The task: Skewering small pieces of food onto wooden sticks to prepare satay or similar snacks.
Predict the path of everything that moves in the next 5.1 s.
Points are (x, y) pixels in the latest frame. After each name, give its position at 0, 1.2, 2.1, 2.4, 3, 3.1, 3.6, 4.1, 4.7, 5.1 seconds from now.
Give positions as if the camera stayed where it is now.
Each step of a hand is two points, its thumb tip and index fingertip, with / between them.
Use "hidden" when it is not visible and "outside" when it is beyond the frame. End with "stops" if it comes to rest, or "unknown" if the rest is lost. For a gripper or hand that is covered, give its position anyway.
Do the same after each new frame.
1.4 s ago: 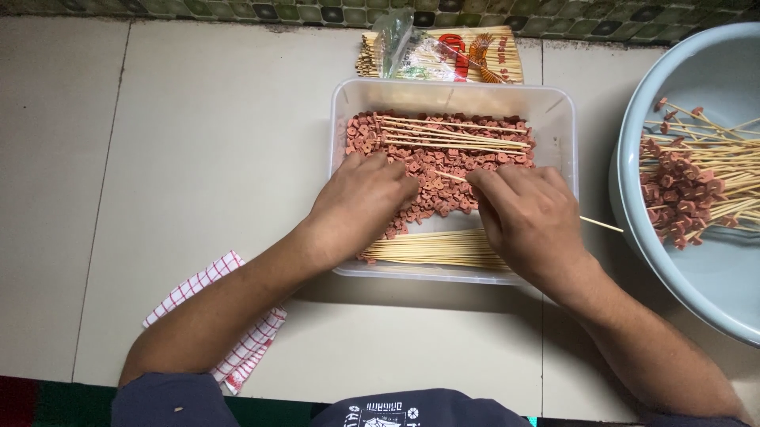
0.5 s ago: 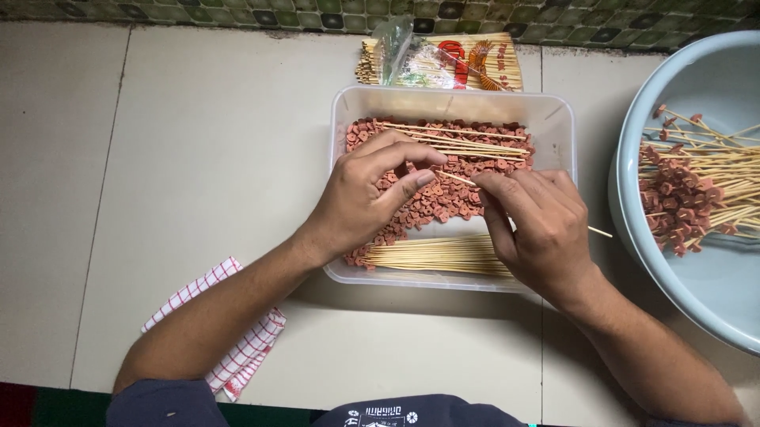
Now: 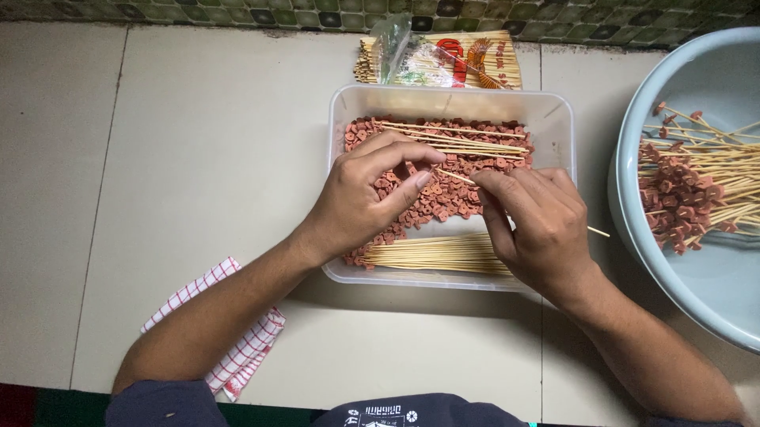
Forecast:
wooden skewer: (512, 197) (509, 197) (457, 144) (450, 142) (448, 141) hidden hidden hidden hidden hidden
left hand: (425, 176)/(439, 156) (429, 179)/(439, 161) (380, 137)/(382, 135) (373, 135)/(373, 131) (360, 141)/(366, 138) (360, 141)/(367, 137) (364, 143)/(366, 139) (366, 142)/(371, 135) (437, 217)/(437, 202) (426, 228)/(428, 211)
right hand: (483, 187)/(475, 178) (480, 184)/(471, 176) (528, 161)/(519, 154) (510, 163)/(498, 155) (488, 179)/(483, 150) (489, 182)/(482, 152) (489, 183)/(482, 152) (486, 180)/(481, 153) (466, 204)/(457, 194) (466, 219)/(464, 217)

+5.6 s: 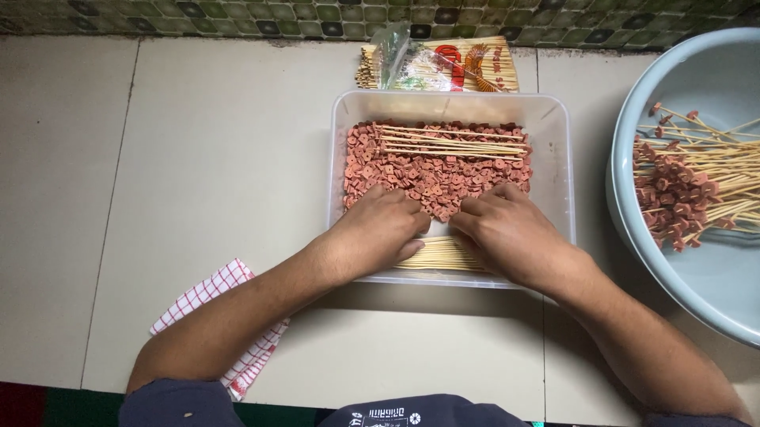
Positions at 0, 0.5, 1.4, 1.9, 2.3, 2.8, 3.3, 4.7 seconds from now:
wooden skewer: hidden hidden hidden (492, 194) (510, 207) (524, 216) (522, 216) (509, 210)
left hand: (416, 246)/(415, 230) (410, 251)/(409, 234) (408, 245)/(407, 230) (418, 176)/(419, 169) (427, 188)/(425, 180) (395, 207)/(408, 189) (392, 209)/(403, 196) (417, 180)/(422, 166)
right hand: (464, 234)/(461, 231) (467, 243)/(467, 233) (469, 236)/(466, 230) (478, 187)/(465, 185) (471, 193)/(460, 184) (474, 198)/(469, 192) (474, 204)/(469, 198) (471, 190)/(461, 183)

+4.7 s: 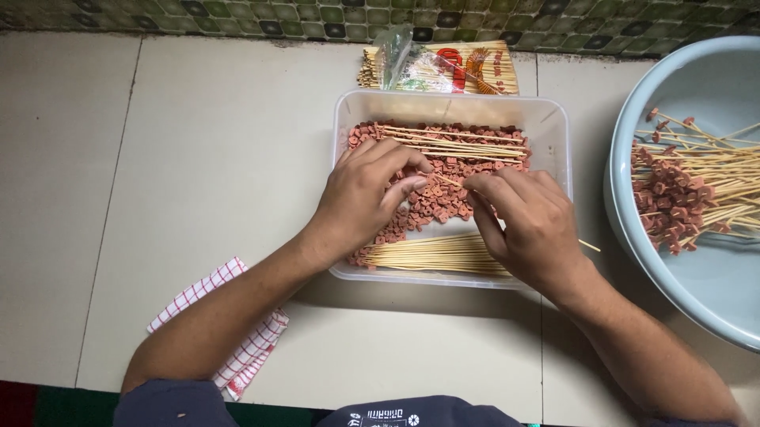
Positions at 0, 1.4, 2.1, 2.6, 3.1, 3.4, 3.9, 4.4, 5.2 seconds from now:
wooden skewer: (513, 211) (513, 210) (514, 211) (512, 211) (505, 181) (459, 147) (451, 147) (447, 145) hidden
left hand: (420, 180)/(425, 166) (428, 183)/(435, 168) (435, 188)/(440, 168) (426, 183)/(426, 173) (410, 167)/(410, 162) (378, 133)/(376, 130) (373, 148)/(371, 144) (361, 147)/(367, 142) (361, 150)/(367, 144)
right hand: (474, 191)/(465, 184) (474, 194)/(467, 188) (473, 192)/(465, 185) (472, 194)/(465, 189) (499, 177)/(488, 164) (532, 166)/(520, 160) (496, 173)/(486, 156) (490, 181)/(479, 156) (483, 192)/(479, 161)

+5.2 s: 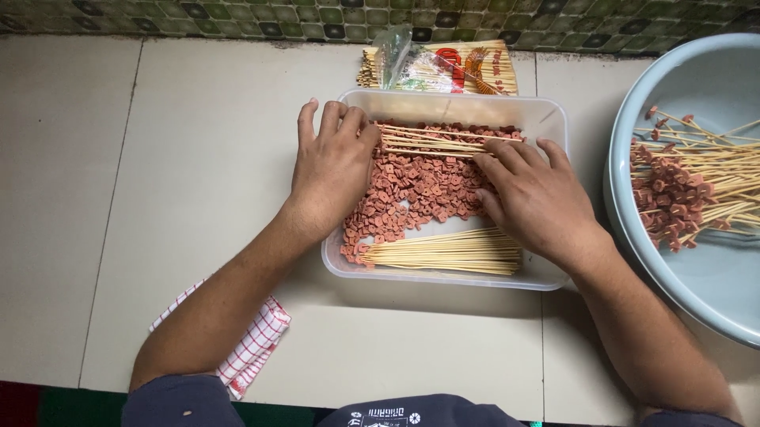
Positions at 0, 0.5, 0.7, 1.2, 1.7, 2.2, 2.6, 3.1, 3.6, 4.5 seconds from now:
wooden skewer: hidden hidden hidden hidden hidden hidden hidden (460, 219) (492, 186) (523, 207)
left hand: (361, 150)/(367, 144) (381, 149)/(390, 145) (429, 212)/(432, 199) (416, 241)/(416, 225) (409, 249)/(408, 231) (408, 251)/(405, 238) (409, 247)/(406, 237) (423, 213)/(419, 203) (405, 164)/(413, 166) (399, 217)/(407, 202)
right hand: (484, 191)/(479, 160) (484, 190)/(479, 169) (468, 205)/(462, 201) (464, 234)/(458, 231) (464, 249)/(456, 237) (464, 248)/(457, 238) (467, 247)/(458, 237) (462, 226)/(455, 221) (488, 181)/(476, 176) (476, 198)/(474, 199)

